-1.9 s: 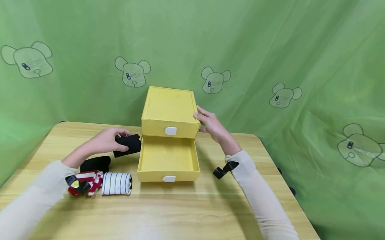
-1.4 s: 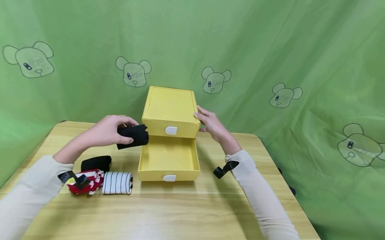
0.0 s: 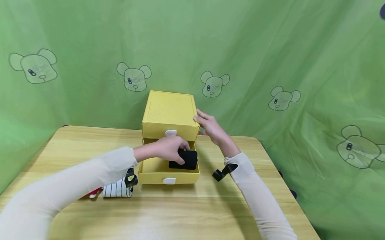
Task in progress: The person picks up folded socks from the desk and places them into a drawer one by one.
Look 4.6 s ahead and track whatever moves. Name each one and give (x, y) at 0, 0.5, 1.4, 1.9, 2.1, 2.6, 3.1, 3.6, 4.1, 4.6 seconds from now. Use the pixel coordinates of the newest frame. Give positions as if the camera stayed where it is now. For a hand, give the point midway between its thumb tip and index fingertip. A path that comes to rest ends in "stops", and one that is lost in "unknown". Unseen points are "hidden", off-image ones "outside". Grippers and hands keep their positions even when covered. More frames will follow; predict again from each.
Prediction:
folded black socks: (98, 166) (98, 166) (98, 166) (98, 166) (98, 166) (98, 166) (97, 167) (97, 167) (102, 163) (107, 155)
left hand: (195, 157) (193, 162) (185, 150) (151, 140) (136, 144) (111, 158) (106, 166) (106, 168) (112, 162) (117, 154)

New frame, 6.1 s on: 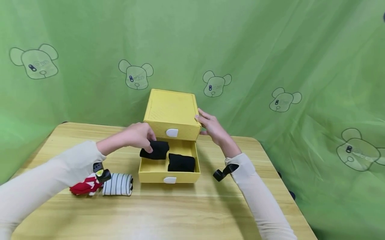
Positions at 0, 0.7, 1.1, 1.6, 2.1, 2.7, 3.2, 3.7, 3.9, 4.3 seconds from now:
folded black socks: (155, 150) (158, 155) (157, 161) (157, 163) (156, 162) (156, 160) (156, 160) (156, 160) (156, 159) (156, 155)
left hand: (164, 147) (167, 153) (167, 157) (166, 159) (170, 156) (200, 173) (193, 191) (189, 180) (189, 178) (188, 172)

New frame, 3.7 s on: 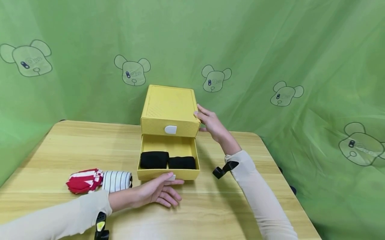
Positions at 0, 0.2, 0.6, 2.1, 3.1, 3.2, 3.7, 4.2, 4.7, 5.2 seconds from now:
yellow drawer with white handle: (168, 174) (168, 172) (168, 168) (169, 142) stops
yellow drawer with white handle: hidden hidden hidden (170, 155) (170, 155) (170, 155) (167, 155) (167, 160) (167, 172) (168, 172)
left hand: (188, 177) (188, 175) (187, 170) (186, 145) (181, 157) (178, 159) (178, 157) (178, 163) (177, 175) (176, 174)

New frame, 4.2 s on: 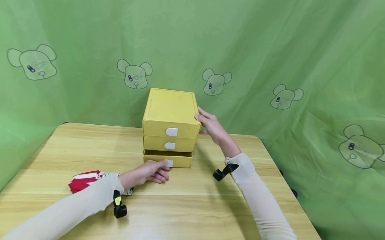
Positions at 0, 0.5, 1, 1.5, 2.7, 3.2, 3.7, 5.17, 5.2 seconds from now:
white socks with black stripes: (115, 177) (115, 177) (115, 177) (115, 177) (115, 177) (115, 177) (118, 185) (127, 170) (127, 169)
yellow drawer with white handle: (168, 162) (168, 173) (169, 173) (167, 173) (168, 183) stops
left hand: (178, 164) (177, 176) (177, 176) (175, 176) (174, 191) (146, 170) (134, 181) (142, 166) (143, 165)

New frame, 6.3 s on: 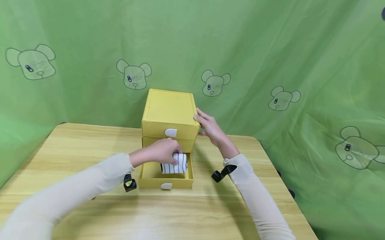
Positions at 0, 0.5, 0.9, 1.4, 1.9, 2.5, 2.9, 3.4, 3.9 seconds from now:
left hand: (187, 161) (189, 161) (190, 162) (191, 163) (193, 160) (155, 155) (125, 163) (101, 176) (99, 180)

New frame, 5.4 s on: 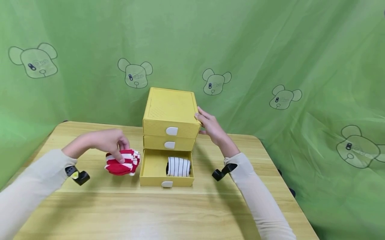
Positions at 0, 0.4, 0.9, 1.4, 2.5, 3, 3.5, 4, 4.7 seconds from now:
red and white socks: (123, 162) (140, 158) (156, 157) (156, 163) stops
left hand: (136, 159) (152, 155) (167, 154) (167, 159) (166, 163) (166, 163) (168, 162) (172, 156) (177, 173)

